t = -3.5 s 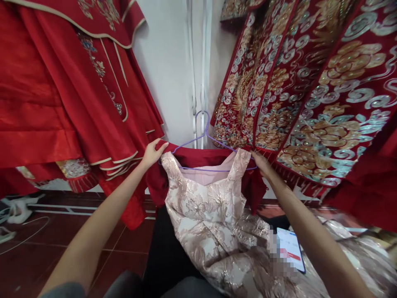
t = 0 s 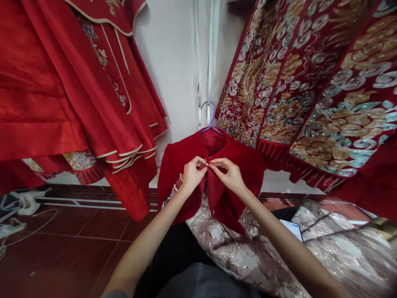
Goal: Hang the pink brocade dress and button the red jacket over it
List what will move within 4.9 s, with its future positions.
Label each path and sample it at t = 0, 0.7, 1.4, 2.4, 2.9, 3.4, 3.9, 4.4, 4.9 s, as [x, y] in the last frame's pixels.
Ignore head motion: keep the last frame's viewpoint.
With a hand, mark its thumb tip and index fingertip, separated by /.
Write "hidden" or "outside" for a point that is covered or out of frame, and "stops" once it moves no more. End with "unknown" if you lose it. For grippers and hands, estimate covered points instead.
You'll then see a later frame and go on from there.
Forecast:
left hand: [206, 167]/[206, 165] [209, 167]/[210, 166] [211, 166]/[212, 165] [203, 185]/[209, 185] [200, 186]/[206, 185] [194, 182]/[191, 177] [191, 179]/[188, 175] stops
right hand: [213, 167]/[211, 164] [212, 163]/[212, 158] [213, 164]/[212, 154] [217, 183]/[217, 181] [213, 192]/[208, 190] [197, 187]/[200, 182] [197, 184]/[200, 180] [192, 178]/[193, 175] [194, 176]/[191, 174]

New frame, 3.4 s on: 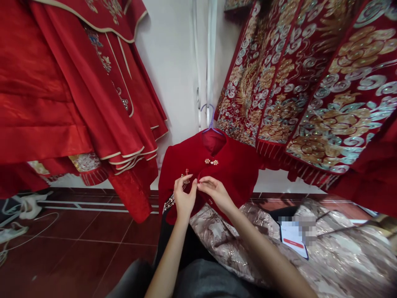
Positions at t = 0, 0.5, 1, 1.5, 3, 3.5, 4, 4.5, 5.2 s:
left hand: [195, 181]/[192, 177] [193, 179]/[189, 175] [189, 180]/[189, 174] [190, 179]/[191, 175] [193, 209]/[192, 200] [193, 205]/[192, 201] [190, 204]/[189, 200] [191, 205]/[194, 202] [194, 203]/[192, 201]
right hand: [199, 186]/[201, 181] [199, 183]/[201, 179] [194, 177]/[194, 175] [195, 175]/[192, 174] [197, 202]/[197, 198] [196, 200]/[196, 198] [205, 197]/[203, 196] [197, 204]/[199, 201] [198, 208]/[201, 203]

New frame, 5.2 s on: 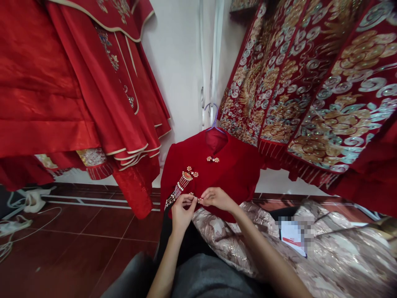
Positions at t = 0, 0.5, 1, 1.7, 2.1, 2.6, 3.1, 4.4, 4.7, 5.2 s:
pink brocade dress: [228, 238] [228, 238] [228, 238] [228, 238] [228, 238] [228, 238] [228, 238] [230, 205] stops
short red jacket with clasps: [210, 173] [212, 173] [213, 173] [218, 173] [218, 173] [218, 173] [214, 172] [216, 146] [176, 179] [176, 179]
left hand: [196, 198]/[194, 197] [194, 173]/[195, 172] [203, 166]/[206, 167] [216, 162]/[217, 163] [218, 161]/[216, 161] [217, 162]/[219, 164] [216, 160]/[217, 161] [190, 149]/[176, 151] [182, 149]/[174, 158] [170, 149]/[173, 153]
right hand: [200, 203]/[202, 199] [213, 205]/[211, 200] [213, 209]/[212, 203] [224, 199]/[219, 194] [226, 192]/[222, 189] [226, 191]/[221, 189] [226, 147]/[224, 144] [241, 151]/[253, 155] [260, 154]/[257, 148] [256, 162]/[254, 165]

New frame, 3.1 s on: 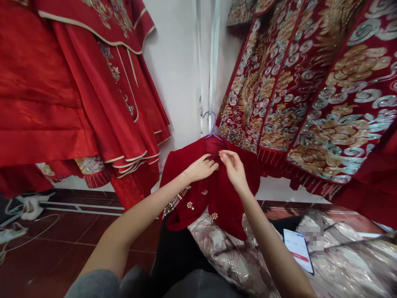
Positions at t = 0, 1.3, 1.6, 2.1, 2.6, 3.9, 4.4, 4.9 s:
pink brocade dress: [231, 255] [226, 220] [224, 220] [225, 219] [227, 224] [233, 227] stops
short red jacket with clasps: [211, 184] [213, 155] [172, 190] stops
left hand: [214, 168]/[216, 169] [188, 156]/[175, 159] [181, 157]/[172, 166] [169, 157]/[172, 160] [173, 174]/[175, 172] [190, 158]/[192, 159] [185, 158]/[187, 159] [183, 158]/[184, 159]
right hand: [224, 155]/[223, 152] [241, 159]/[252, 163] [259, 162]/[256, 156] [256, 171]/[254, 173] [258, 186]/[254, 185] [263, 182]/[257, 179] [282, 174]/[268, 174] [300, 173]/[295, 189]

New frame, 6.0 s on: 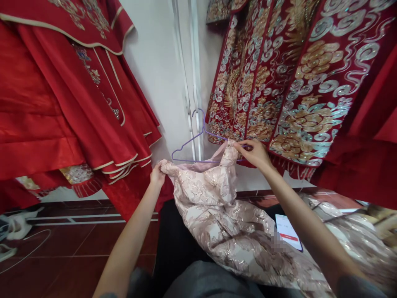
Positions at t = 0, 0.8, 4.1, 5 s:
short red jacket with clasps: [166, 192] [166, 192] [163, 184] [197, 152]
left hand: [162, 163]/[162, 161] [173, 149]/[170, 151] [170, 161]/[170, 162] [160, 140]/[159, 139]
right hand: [236, 145]/[237, 145] [234, 147]/[233, 148] [231, 160]/[233, 159] [250, 137]/[243, 140]

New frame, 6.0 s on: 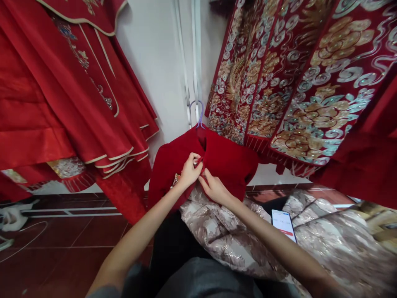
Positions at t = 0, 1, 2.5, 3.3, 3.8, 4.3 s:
left hand: [202, 162]/[201, 159] [198, 166]/[199, 164] [197, 171]/[195, 165] [181, 181]/[176, 175] [182, 178]/[178, 173] [181, 177]/[179, 175]
right hand: [201, 176]/[200, 177] [205, 165]/[203, 161] [202, 195]/[205, 175] [196, 192]/[193, 189] [186, 174]/[181, 171] [183, 174]/[181, 171]

